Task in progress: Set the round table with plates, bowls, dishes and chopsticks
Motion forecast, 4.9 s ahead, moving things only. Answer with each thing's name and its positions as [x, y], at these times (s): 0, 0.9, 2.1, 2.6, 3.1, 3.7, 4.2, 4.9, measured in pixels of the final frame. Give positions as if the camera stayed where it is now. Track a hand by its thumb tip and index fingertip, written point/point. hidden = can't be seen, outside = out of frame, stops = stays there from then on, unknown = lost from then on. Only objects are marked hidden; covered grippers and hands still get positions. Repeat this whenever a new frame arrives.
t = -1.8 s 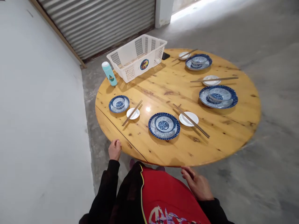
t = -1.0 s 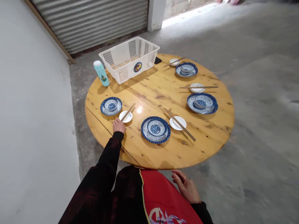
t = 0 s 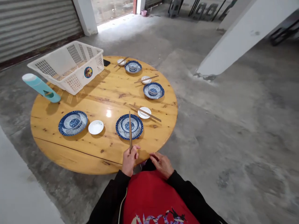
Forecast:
pair of wooden chopsticks: [130, 133] [149, 114] [168, 101] [206, 72] [197, 73] [168, 73] [167, 71] [172, 47]
pair of wooden chopsticks: [146, 113] [146, 112] [174, 100] [206, 74] [198, 73] [170, 68] [168, 70] [170, 50]
pair of wooden chopsticks: [147, 79] [147, 79] [147, 79] [147, 79] [147, 79] [147, 79] [147, 80] [163, 63]
left hand: [137, 144]/[139, 148] [159, 119]/[159, 123] [177, 107]/[179, 113] [217, 78]/[213, 84] [209, 68]/[206, 73] [171, 63]/[173, 68] [166, 68]/[167, 72] [171, 45]/[170, 52]
right hand: [152, 155]/[149, 156] [155, 120]/[156, 121] [173, 118]/[166, 116] [206, 93]/[197, 95] [200, 91]/[194, 94] [181, 82]/[178, 84] [158, 77]/[157, 77] [176, 62]/[175, 67]

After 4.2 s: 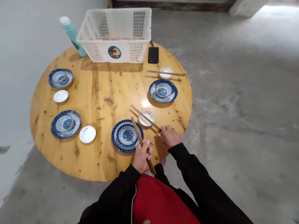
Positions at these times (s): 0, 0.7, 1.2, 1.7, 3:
pair of wooden chopsticks: [142, 143] [193, 133] [240, 133] [248, 111] [193, 70]
pair of wooden chopsticks: [142, 143] [193, 133] [240, 133] [249, 110] [193, 70]
pair of wooden chopsticks: [146, 118] [186, 130] [244, 133] [249, 109] [191, 72]
pair of wooden chopsticks: [166, 73] [166, 73] [166, 73] [166, 73] [172, 68]
left hand: [150, 139]/[153, 144] [212, 131]/[205, 135] [277, 137]/[256, 145] [272, 110]/[258, 119] [197, 59]/[193, 69]
right hand: [158, 133]/[162, 131] [196, 155]/[190, 157] [243, 159]/[226, 156] unknown

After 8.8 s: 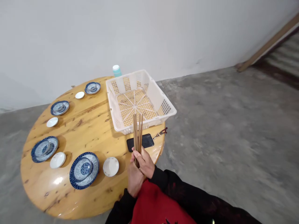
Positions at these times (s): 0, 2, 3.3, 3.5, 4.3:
pair of wooden chopsticks: [138, 139] hidden hidden [152, 109] [155, 110]
pair of wooden chopsticks: [138, 139] hidden hidden [152, 109] [155, 110]
pair of wooden chopsticks: [138, 139] hidden hidden [152, 109] [155, 110]
pair of wooden chopsticks: [138, 139] hidden hidden [152, 109] [155, 110]
left hand: [145, 159]/[142, 157] [124, 165]/[123, 164] [123, 164]/[123, 164] [124, 164]/[124, 164] [121, 166]/[121, 168]

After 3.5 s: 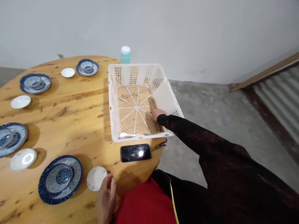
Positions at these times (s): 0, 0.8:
right hand: [151, 116]/[153, 114] [152, 100]/[149, 97]

